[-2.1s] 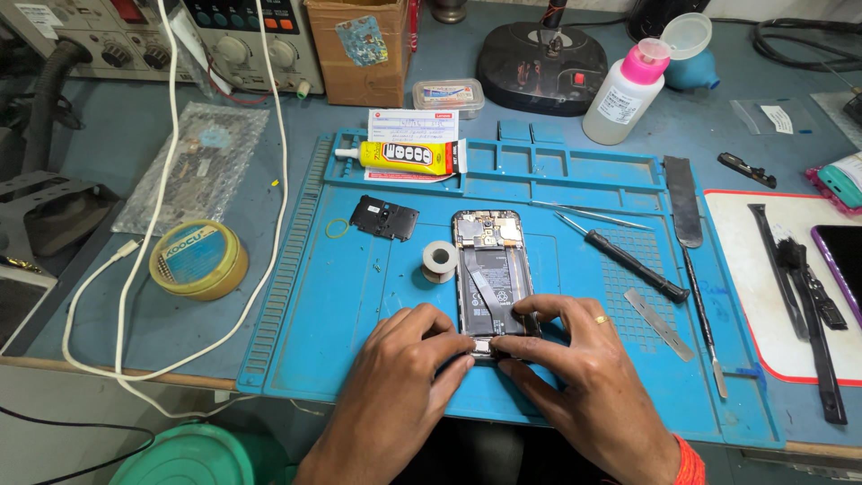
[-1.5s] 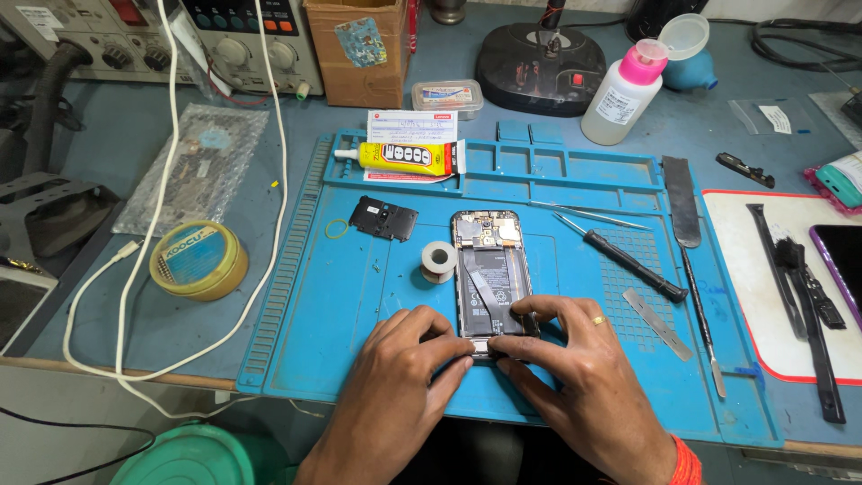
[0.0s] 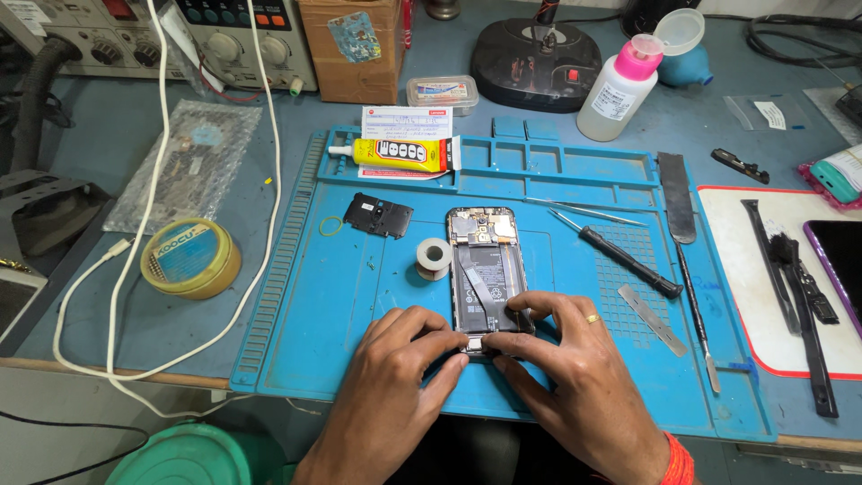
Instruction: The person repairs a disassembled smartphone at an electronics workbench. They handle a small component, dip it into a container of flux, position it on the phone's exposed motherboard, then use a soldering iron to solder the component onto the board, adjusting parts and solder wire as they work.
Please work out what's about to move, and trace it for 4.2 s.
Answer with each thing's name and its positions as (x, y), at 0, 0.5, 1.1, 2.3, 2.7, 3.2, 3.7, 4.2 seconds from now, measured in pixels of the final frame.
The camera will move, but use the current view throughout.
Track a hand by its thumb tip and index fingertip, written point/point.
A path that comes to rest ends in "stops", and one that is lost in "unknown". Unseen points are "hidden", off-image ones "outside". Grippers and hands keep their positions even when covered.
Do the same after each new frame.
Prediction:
disassembled smartphone: (486, 278) (487, 278) (491, 282) (489, 295) stops
left hand: (463, 362)/(461, 342) (465, 363)/(464, 337) (467, 368)/(463, 324) (463, 382)/(453, 337) (464, 383)/(454, 339) (467, 381)/(457, 346) stops
right hand: (503, 368)/(487, 338) (502, 369)/(492, 331) (501, 368)/(514, 297) (504, 382)/(519, 311) (506, 381)/(520, 312) (553, 361)/(534, 315) stops

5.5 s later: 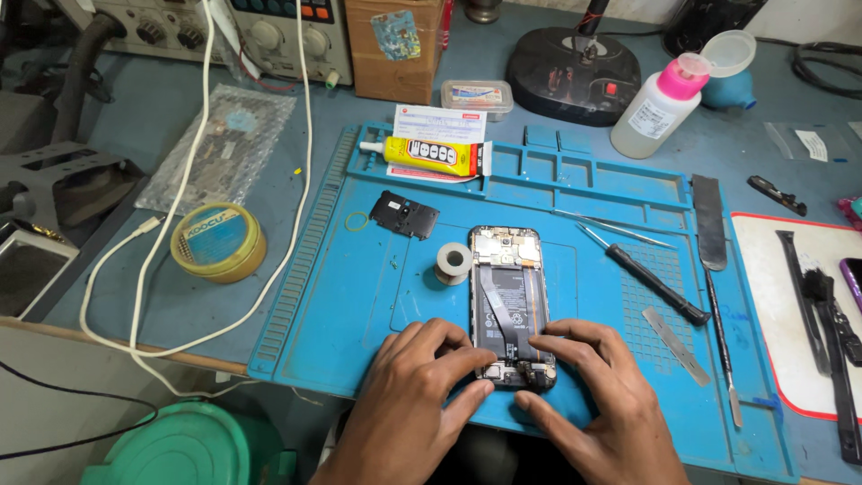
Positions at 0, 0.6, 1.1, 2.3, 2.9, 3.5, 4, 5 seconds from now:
disassembled smartphone: (510, 304) (509, 300) (511, 282) (488, 280) (485, 288) (476, 279) stops
small silver component: (496, 370) (507, 366) (514, 349) (464, 333) stops
yellow flux jar: (222, 253) (222, 253) (222, 253) (222, 253) (222, 253) (226, 249) (433, 344) (435, 338)
yellow jar lid with blue label: (214, 236) (214, 236) (214, 236) (214, 236) (214, 236) (217, 232) (458, 342) (484, 343)
left hand: (485, 391)/(486, 360) (500, 386)/(493, 366) (506, 374)/(505, 346) (423, 335)/(414, 298) (389, 330)/(384, 299) (271, 259)/(168, 190) (456, 400)/(421, 287) (454, 399)/(423, 279)
right hand: (527, 397)/(538, 341) (529, 392)/(524, 356) (523, 373)/(526, 338) (476, 350)/(485, 328) (498, 356)/(502, 332) (498, 349)/(515, 300) (438, 395)/(459, 310) (491, 408)/(476, 303)

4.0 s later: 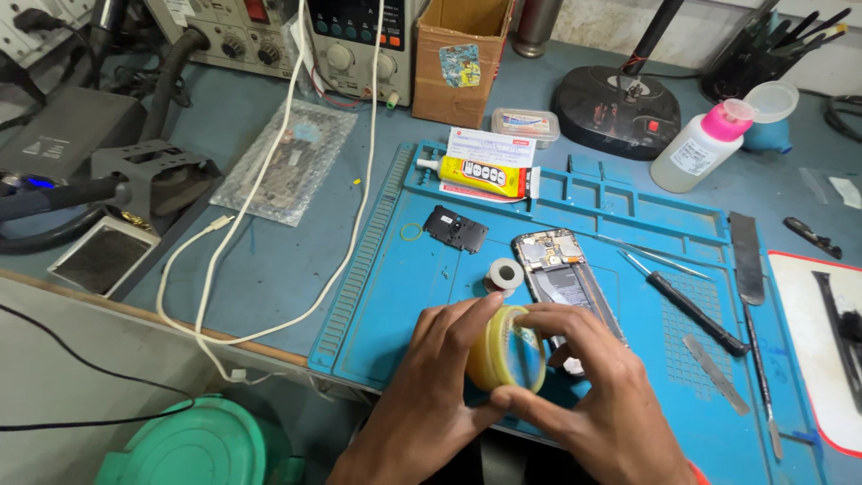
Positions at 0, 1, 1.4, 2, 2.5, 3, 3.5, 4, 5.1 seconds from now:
yellow flux jar: (493, 350) (493, 346) (483, 330) (475, 313) (473, 302) (477, 313) stops
yellow jar lid with blue label: (520, 350) (550, 351) (631, 311) (650, 305) stops
thin applicator pin: hidden hidden (488, 361) (487, 346) (485, 334) (496, 341) (492, 333) (491, 332) (516, 322)
left hand: (514, 405)/(494, 295) (512, 404)/(491, 288) (500, 380)/(451, 259) (499, 363)/(449, 250) (491, 355)/(458, 248) (494, 357)/(468, 263) (485, 358)/(469, 266) (488, 359)/(469, 265) (482, 364)/(479, 282)
right hand: (497, 399)/(519, 321) (554, 413)/(545, 313) (617, 351)/(652, 270) (611, 339)/(642, 277) (531, 326)/(530, 286) (513, 364)/(512, 331) (511, 350)/(506, 327) (513, 350)/(507, 331) (537, 325)/(537, 326)

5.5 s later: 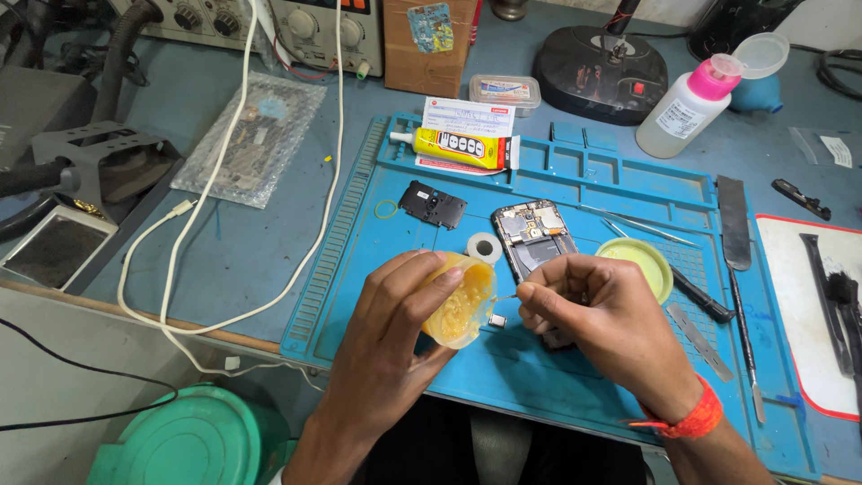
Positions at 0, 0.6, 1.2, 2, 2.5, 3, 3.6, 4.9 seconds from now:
yellow flux jar: (458, 300) (459, 298) (460, 297) (460, 297) (444, 283) (435, 298) stops
thin applicator pin: (504, 298) (490, 295) (487, 306) (488, 308) (529, 310) (518, 318) (519, 317) (522, 311)
left hand: (462, 341)/(458, 273) (470, 339)/(452, 254) (466, 339)/(457, 254) (467, 338)/(456, 253) (464, 330)/(432, 238) (459, 342)/(417, 251) stops
right hand: (527, 292)/(524, 300) (514, 317)/(511, 297) (503, 322)/(510, 305) (504, 325)/(509, 310) (551, 327)/(545, 306) (545, 335)/(539, 316) (545, 335)/(540, 317) (550, 333)/(543, 309)

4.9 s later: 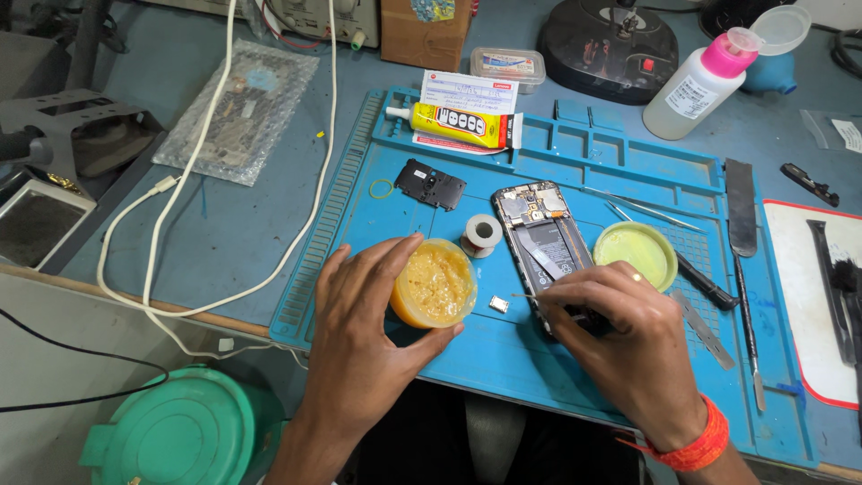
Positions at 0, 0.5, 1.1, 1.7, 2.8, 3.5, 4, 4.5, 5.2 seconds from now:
thin applicator pin: (523, 296) (508, 297) (508, 297) (507, 294) (511, 301) (504, 300) (511, 299) (510, 301) (520, 285)
right hand: (550, 319)/(544, 294) (531, 313)/(525, 295) (531, 312)/(525, 293) (530, 312)/(524, 293) (533, 320)/(524, 305) (529, 319)/(519, 303) (535, 318)/(529, 303) (534, 319)/(527, 305) (552, 311)/(542, 290)

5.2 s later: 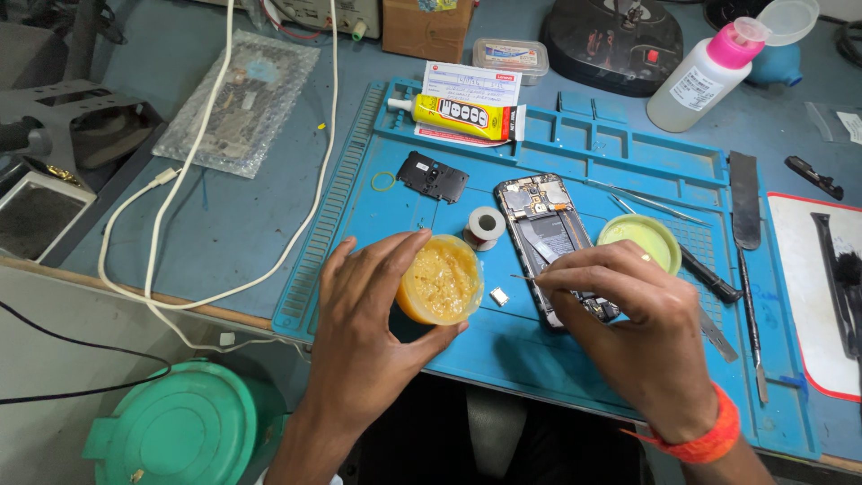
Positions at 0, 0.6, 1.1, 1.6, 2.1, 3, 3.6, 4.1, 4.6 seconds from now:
thin applicator pin: (523, 278) (520, 301) stops
right hand: (554, 304)/(544, 282) (543, 322)/(538, 310) (545, 325)/(539, 310) (545, 324)/(540, 312) (549, 327)/(542, 313) (547, 327)/(539, 313) (546, 328)/(537, 314) (545, 329)/(537, 315) (549, 325)/(542, 310)

